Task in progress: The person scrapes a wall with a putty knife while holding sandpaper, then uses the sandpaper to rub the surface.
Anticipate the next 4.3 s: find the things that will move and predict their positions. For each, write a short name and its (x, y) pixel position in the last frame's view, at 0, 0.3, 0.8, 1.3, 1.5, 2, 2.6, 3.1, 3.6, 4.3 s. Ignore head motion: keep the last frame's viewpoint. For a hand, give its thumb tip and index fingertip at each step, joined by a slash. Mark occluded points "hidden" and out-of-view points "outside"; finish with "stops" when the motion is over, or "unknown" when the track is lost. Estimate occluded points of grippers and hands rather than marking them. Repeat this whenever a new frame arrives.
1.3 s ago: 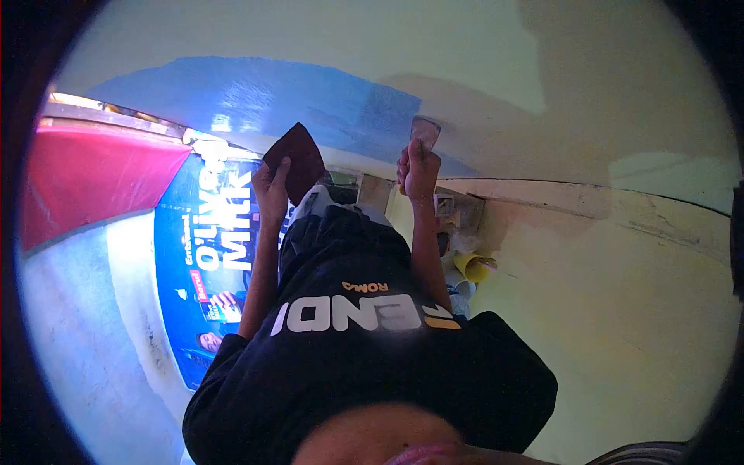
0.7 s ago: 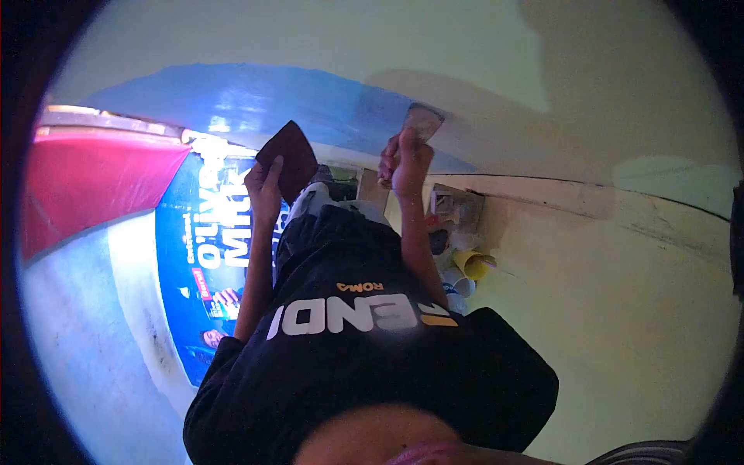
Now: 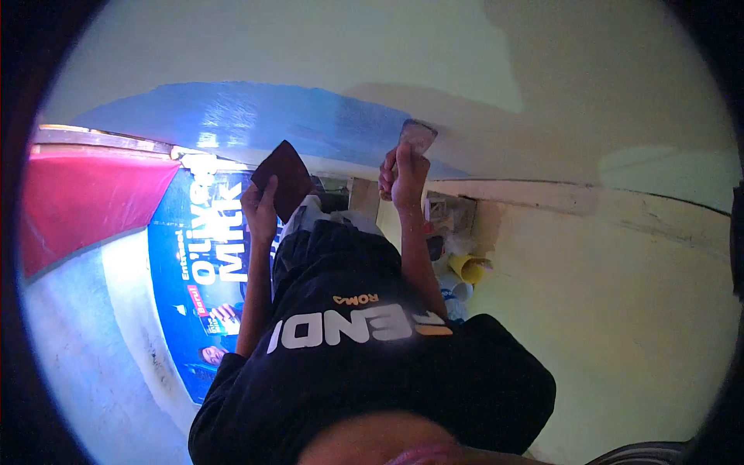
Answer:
metal putty knife: (418, 142) (419, 145) (412, 142) (427, 136) (417, 139) (419, 142) (431, 167) (452, 193) (401, 174) (401, 162)
dark red sandpaper sheet: (284, 179) (278, 174) (284, 176) (281, 179) (282, 177) (282, 177) (366, 193) (340, 156) (310, 182) (306, 188)
left hand: (272, 178)/(273, 171) (269, 174)/(270, 167) (275, 177)/(277, 170) (271, 178)/(272, 172) (273, 174)/(274, 165) (275, 174)/(277, 167) (353, 169)/(364, 165) (327, 139)/(355, 132) (297, 162)/(304, 161) (297, 169)/(301, 163)

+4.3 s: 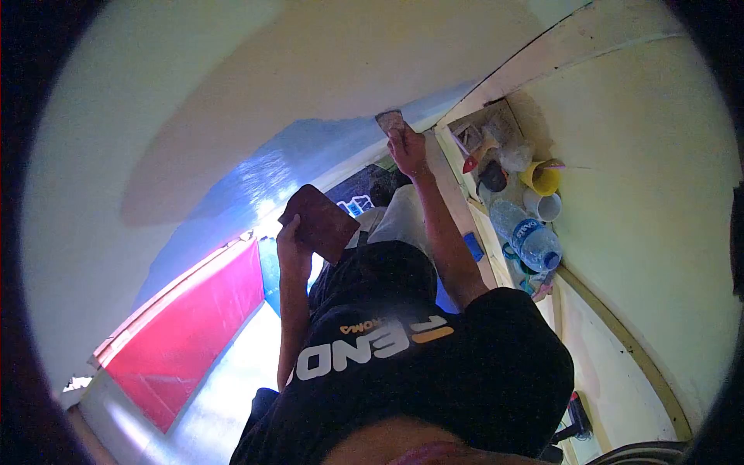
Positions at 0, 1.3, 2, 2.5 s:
right hand: (389, 129)/(391, 132) (385, 131)/(388, 135) (381, 133)/(384, 143) (381, 136)/(383, 146)

